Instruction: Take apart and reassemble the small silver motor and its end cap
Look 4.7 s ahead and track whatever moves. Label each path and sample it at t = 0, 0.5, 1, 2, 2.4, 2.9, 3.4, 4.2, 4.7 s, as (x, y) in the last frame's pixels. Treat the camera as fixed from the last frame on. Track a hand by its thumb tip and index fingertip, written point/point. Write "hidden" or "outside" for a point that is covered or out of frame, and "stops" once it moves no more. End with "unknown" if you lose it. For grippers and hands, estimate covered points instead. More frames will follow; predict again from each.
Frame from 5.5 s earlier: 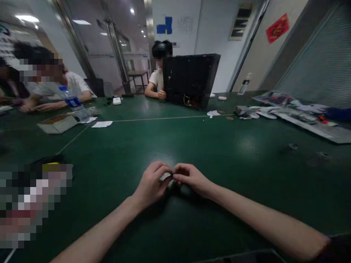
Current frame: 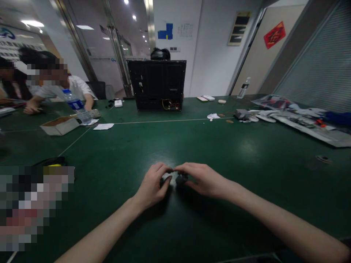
small grey motor core: (181, 178) (174, 181) (175, 176) (180, 175) stops
left hand: (170, 178)/(173, 175) (165, 175)/(171, 174) (169, 176)/(173, 173) (175, 184)/(177, 173) (175, 185)/(177, 173) (173, 186)/(176, 174) (174, 182)/(174, 171) stops
right hand: (188, 183)/(176, 171) (177, 191)/(172, 174) (177, 176)/(177, 168) (180, 173)/(174, 166) (180, 173)/(174, 166) (178, 175)/(174, 168) (180, 183)/(174, 165) (179, 186)/(175, 163) (178, 187)/(174, 164)

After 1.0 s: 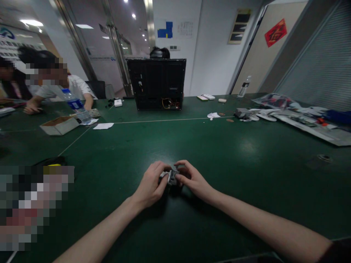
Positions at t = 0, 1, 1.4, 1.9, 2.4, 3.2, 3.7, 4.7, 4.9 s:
small grey motor core: (173, 176) (178, 175) stops
left hand: (167, 176)/(172, 173) (174, 184)/(176, 173) (173, 184)/(176, 173) (172, 186)/(175, 174) (173, 182)/(173, 170) (172, 182)/(174, 171) (170, 182)/(173, 172) (174, 186)/(177, 172) (175, 183)/(176, 172)
right hand: (176, 176)/(176, 167) (179, 173)/(173, 166) (178, 173)/(173, 166) (177, 174)/(173, 167) (179, 183)/(172, 164) (178, 186)/(174, 163) (177, 187)/(173, 164) (179, 185)/(174, 163) (180, 186)/(174, 164)

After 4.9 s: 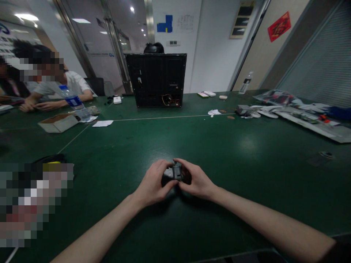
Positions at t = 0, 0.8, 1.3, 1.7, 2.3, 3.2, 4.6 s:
left hand: (174, 181)/(176, 169) (173, 179)/(176, 167) (173, 178)/(177, 166) (173, 179)/(177, 166) (171, 179)/(176, 167) (173, 177)/(176, 166) (170, 175)/(175, 164)

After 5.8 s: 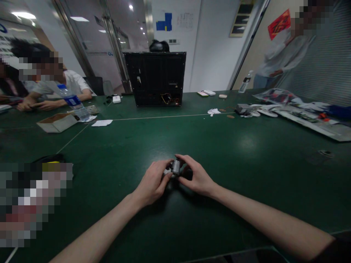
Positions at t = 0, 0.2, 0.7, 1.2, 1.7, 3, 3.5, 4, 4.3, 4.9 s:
small grey motor core: (176, 167) (175, 168) (174, 171) (174, 173) (173, 172) (177, 168) (274, 127) (281, 135) (288, 143) (288, 143)
left hand: (170, 174)/(175, 162) (170, 175)/(174, 162) (173, 177)/(174, 166) (172, 178)/(175, 172) (172, 177)/(173, 170) (177, 184)/(172, 165) (179, 185)/(172, 164) (178, 185)/(173, 166) (178, 184)/(173, 166) (176, 181)/(173, 167)
right hand: (179, 178)/(175, 157) (180, 177)/(175, 157) (183, 178)/(171, 166) (180, 174)/(174, 173) (181, 168)/(179, 167) (175, 172)/(173, 165) (265, 129)/(270, 126) unknown

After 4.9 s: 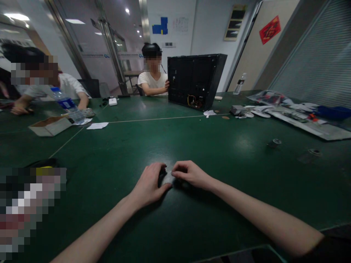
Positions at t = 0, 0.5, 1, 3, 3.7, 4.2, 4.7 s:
silver cylindrical motor housing: (312, 155) (312, 155) (312, 155) (312, 155) (312, 155) (305, 140) (299, 126)
right hand: (172, 176)/(173, 177) (176, 168)/(172, 166) (175, 166)/(174, 169) (279, 140)/(280, 139) (276, 141)/(281, 139) unknown

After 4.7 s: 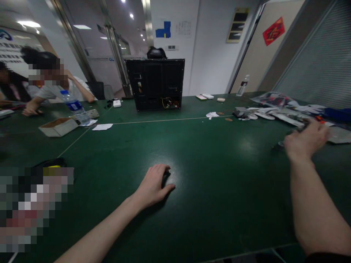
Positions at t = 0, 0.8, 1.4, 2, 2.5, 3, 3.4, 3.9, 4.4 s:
silver cylindrical motor housing: (303, 129) (178, 178) (178, 177) (178, 177) (178, 177) (177, 178) (177, 177) (175, 174) (176, 177)
left hand: (174, 185)/(171, 171) (171, 183)/(171, 172) (170, 181)/(173, 173) (169, 180)/(174, 173) (169, 179)/(174, 171) (177, 186)/(177, 173) (176, 183)/(177, 175) (173, 179)/(175, 173) (174, 174)/(175, 176)
right hand: (291, 131)/(306, 120) (181, 185)/(171, 171) (180, 186)/(175, 171) (179, 184)/(175, 174) (183, 186)/(174, 174) (180, 186)/(174, 173) (181, 187)/(174, 172) (181, 184)/(173, 169) (179, 192)/(173, 167)

